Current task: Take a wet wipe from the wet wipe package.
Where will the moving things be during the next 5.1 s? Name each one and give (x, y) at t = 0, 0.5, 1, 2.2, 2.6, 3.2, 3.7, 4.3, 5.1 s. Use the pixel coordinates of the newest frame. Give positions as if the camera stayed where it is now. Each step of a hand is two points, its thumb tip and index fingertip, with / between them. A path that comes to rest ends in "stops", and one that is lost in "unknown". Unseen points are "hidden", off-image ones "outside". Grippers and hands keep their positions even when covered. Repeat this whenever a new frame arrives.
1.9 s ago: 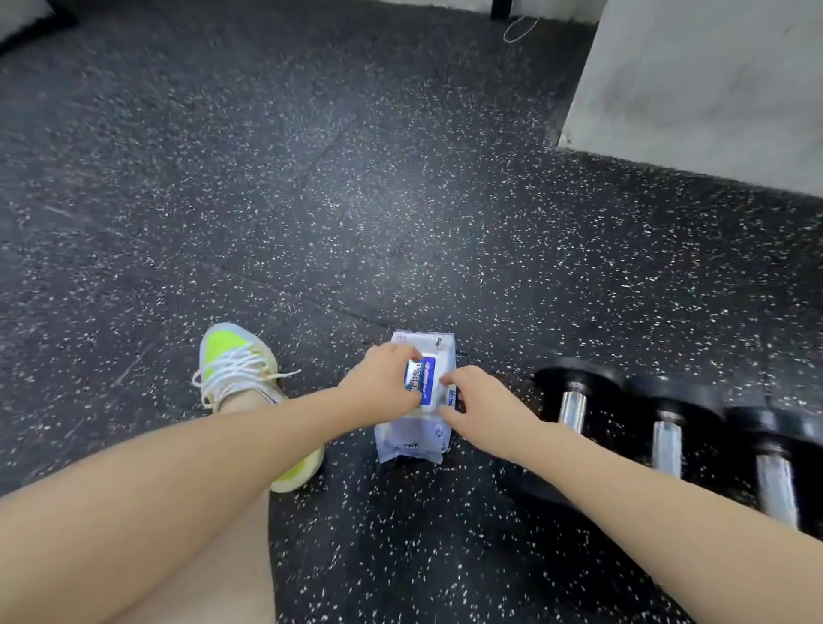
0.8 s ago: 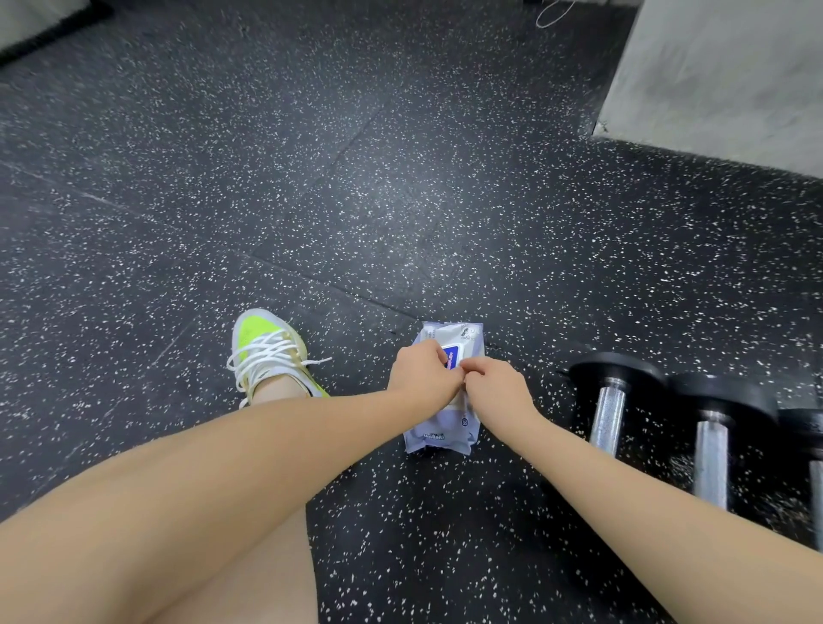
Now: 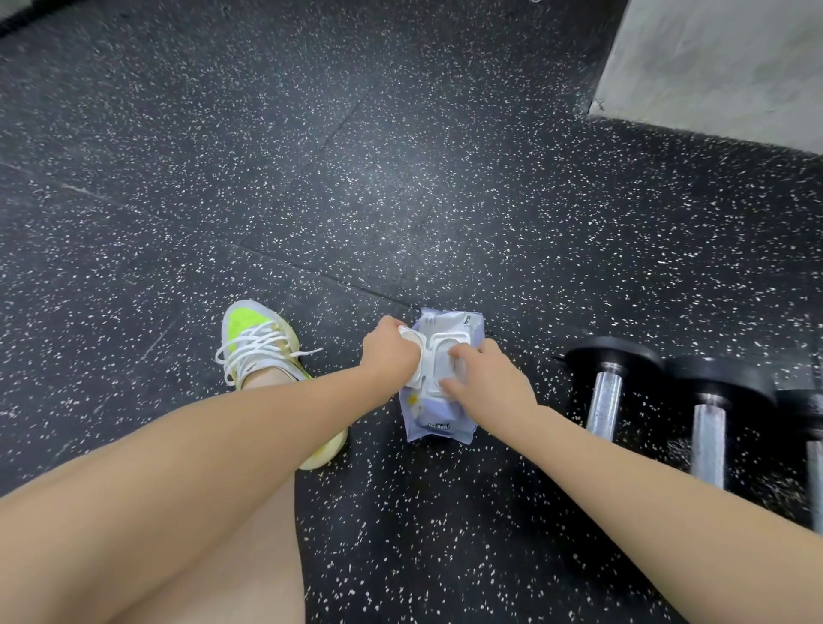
white wet wipe: hidden hidden hidden hidden hidden (443, 366) (448, 369) (444, 365) (558, 406)
left hand: (403, 341)/(407, 329) (401, 351)/(404, 328) (427, 359)/(439, 348) (424, 383)/(436, 392) (416, 379)/(423, 394) (442, 390)/(427, 364) (429, 372)/(429, 380) (430, 360)/(431, 365) (434, 358)/(437, 369)
right hand: (446, 376)/(453, 354) (450, 381)/(450, 354) (447, 388)/(451, 360) (465, 369)/(453, 364) (456, 375)/(453, 380) (444, 348)/(456, 353) (457, 366)/(456, 374) (454, 360)/(460, 363) (583, 378)/(581, 398)

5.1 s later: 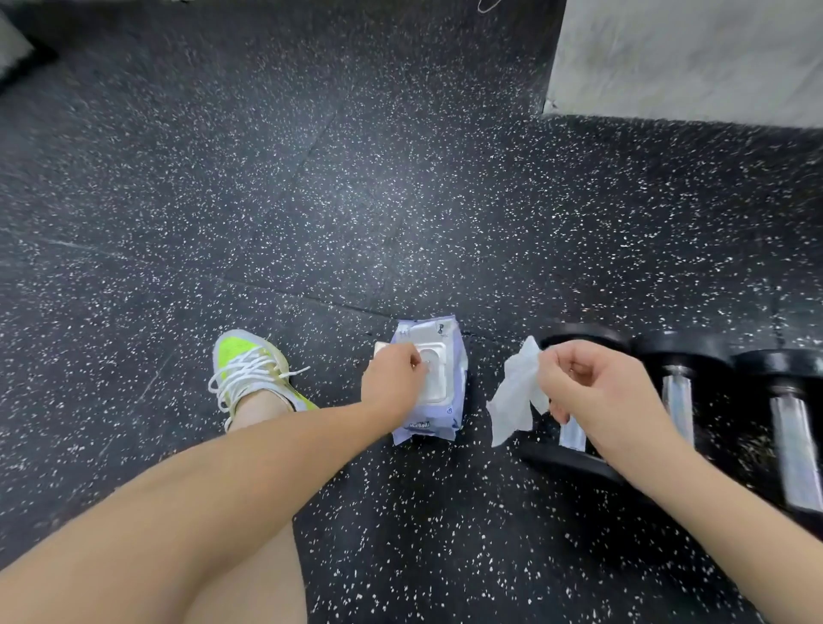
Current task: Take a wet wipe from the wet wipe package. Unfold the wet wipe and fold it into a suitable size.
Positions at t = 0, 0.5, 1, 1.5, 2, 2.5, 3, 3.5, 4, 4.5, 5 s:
purple wet wipe package: (430, 378) (441, 375) (456, 377) (466, 375) hidden hidden hidden hidden hidden hidden hidden
white wet wipe: (517, 392) (530, 410) (542, 425) (564, 421) (719, 422) outside hidden hidden outside outside outside
left hand: (415, 363)/(419, 373) (406, 382)/(417, 367) (436, 380)/(418, 341) (457, 400)/(433, 367) (742, 441)/(739, 374) outside unknown
right hand: (537, 364)/(537, 383) (549, 392)/(548, 405) (562, 408)/(562, 421) (585, 404)/(582, 417) (755, 381)/(760, 409) outside unknown

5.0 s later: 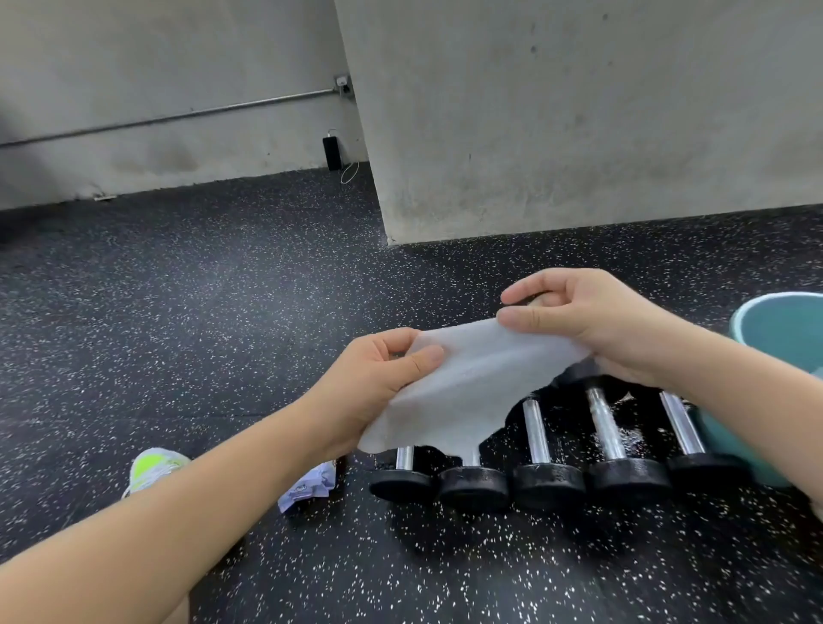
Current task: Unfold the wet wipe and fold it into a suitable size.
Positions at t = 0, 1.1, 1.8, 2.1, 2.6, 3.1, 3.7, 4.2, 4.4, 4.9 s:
white wet wipe: (469, 383) (437, 375) (448, 326) (449, 321) (454, 316) (455, 309) (475, 331) (472, 415) (459, 389) (451, 377)
left hand: (443, 353)/(451, 361) (417, 324)/(435, 325) (337, 342)/(387, 328) (370, 314)/(398, 305) (385, 302)/(394, 275) (371, 302)/(366, 298) (417, 327)/(409, 297) (461, 382)/(454, 377) (446, 355)/(448, 360) (420, 347)/(420, 344)
right hand: (498, 325)/(499, 309) (467, 360)/(454, 356) (513, 285)/(502, 287) (518, 277)/(495, 273) (519, 281)/(494, 259) (523, 265)/(526, 257) (495, 295)/(500, 256) (479, 346)/(457, 314) (504, 278)/(491, 296) (459, 363)/(452, 369)

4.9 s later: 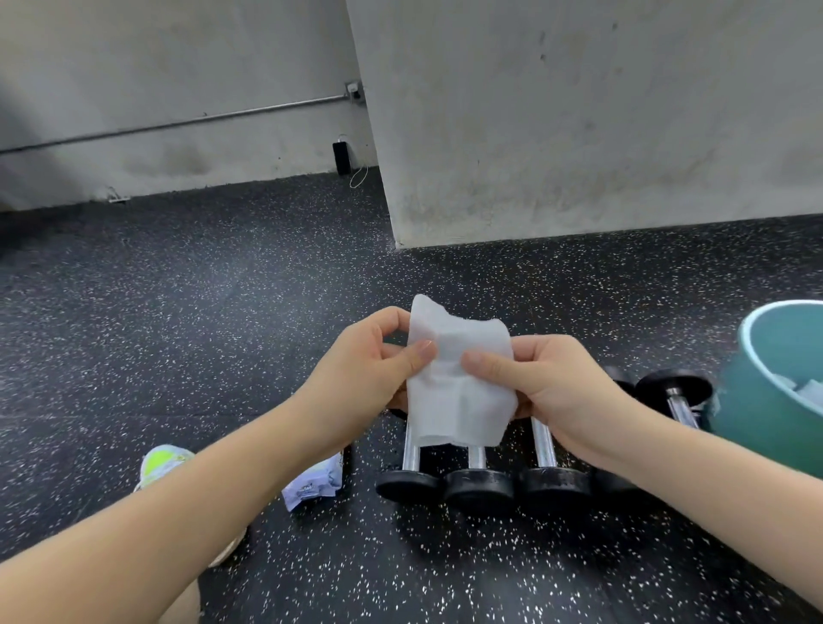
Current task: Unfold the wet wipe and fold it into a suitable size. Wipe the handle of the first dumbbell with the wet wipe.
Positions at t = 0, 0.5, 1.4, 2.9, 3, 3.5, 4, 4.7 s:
white wet wipe: (460, 377) (462, 352) (469, 342) (464, 361) (461, 368) (443, 432) (432, 438) (414, 424)
left hand: (430, 347)/(431, 344) (420, 347)/(435, 349) (414, 319)/(425, 308) (442, 371)/(465, 352) (440, 376)/(458, 357) (427, 411)/(428, 424) (423, 438)/(430, 430) (413, 416)/(414, 414)
right hand: (469, 363)/(461, 369) (499, 341)/(479, 333) (512, 311)/(496, 305) (484, 368)/(468, 354) (487, 372)/(462, 358) (472, 411)/(461, 425) (439, 441)/(438, 438) (414, 419)/(417, 424)

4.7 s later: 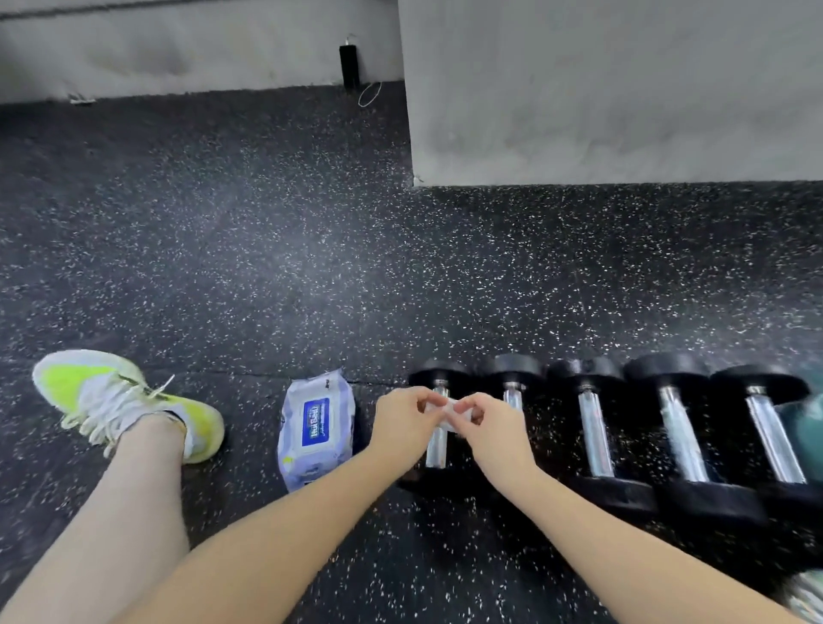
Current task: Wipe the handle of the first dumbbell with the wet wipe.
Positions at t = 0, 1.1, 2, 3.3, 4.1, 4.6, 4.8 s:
white wet wipe: (447, 414) (439, 408) (439, 400) (438, 421) (438, 427) stops
left hand: (447, 404)/(447, 401) (436, 402)/(444, 397) (437, 395)/(445, 387) (436, 420)/(438, 412) (434, 428)/(434, 421) (432, 422)/(435, 415) (434, 431)/(433, 424)
right hand: (448, 409)/(452, 414) (445, 403)/(441, 409) (446, 396)/(440, 402) (445, 421)/(444, 426) (448, 429)/(445, 434) (445, 423)/(444, 425) (449, 432)/(446, 435)

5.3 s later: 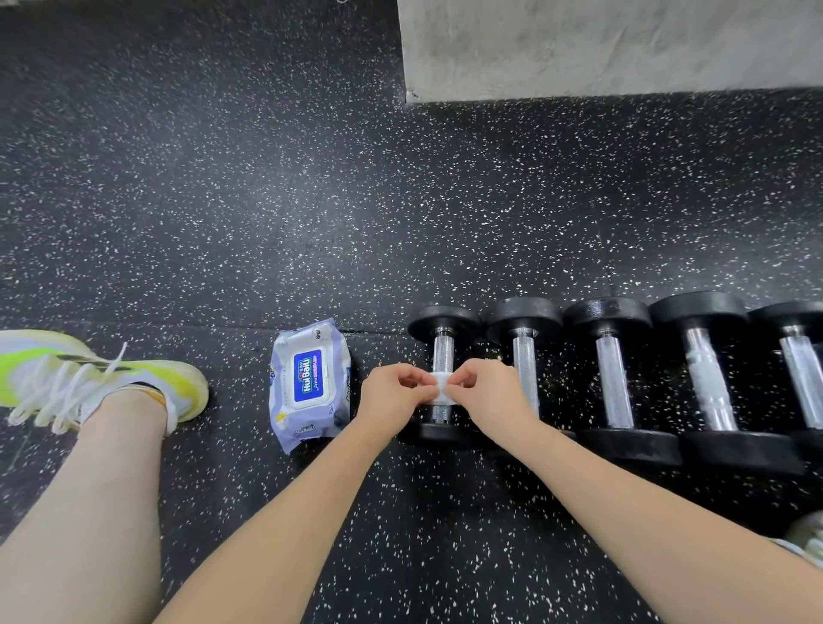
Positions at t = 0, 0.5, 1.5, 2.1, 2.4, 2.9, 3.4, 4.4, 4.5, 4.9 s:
white wet wipe: (442, 389) (444, 401) (441, 408) (444, 395) (443, 401) (447, 370) (450, 347) (442, 398) (442, 407) (442, 397)
left hand: (437, 392)/(435, 386) (440, 411)/(433, 402) (438, 421)/(430, 414) (441, 402)/(434, 396) (440, 413)/(433, 404) (437, 369)/(439, 367) (439, 341)/(441, 339) (440, 409)/(428, 402) (439, 418)/(428, 410) (440, 409)/(430, 401)
right hand: (450, 388)/(451, 391) (452, 404)/(453, 406) (450, 416)/(455, 417) (449, 399)/(453, 399) (451, 407)/(452, 407) (450, 376)/(451, 368) (451, 387)/(452, 342) (449, 403)/(455, 403) (451, 414)/(456, 413) (445, 405)/(449, 403)

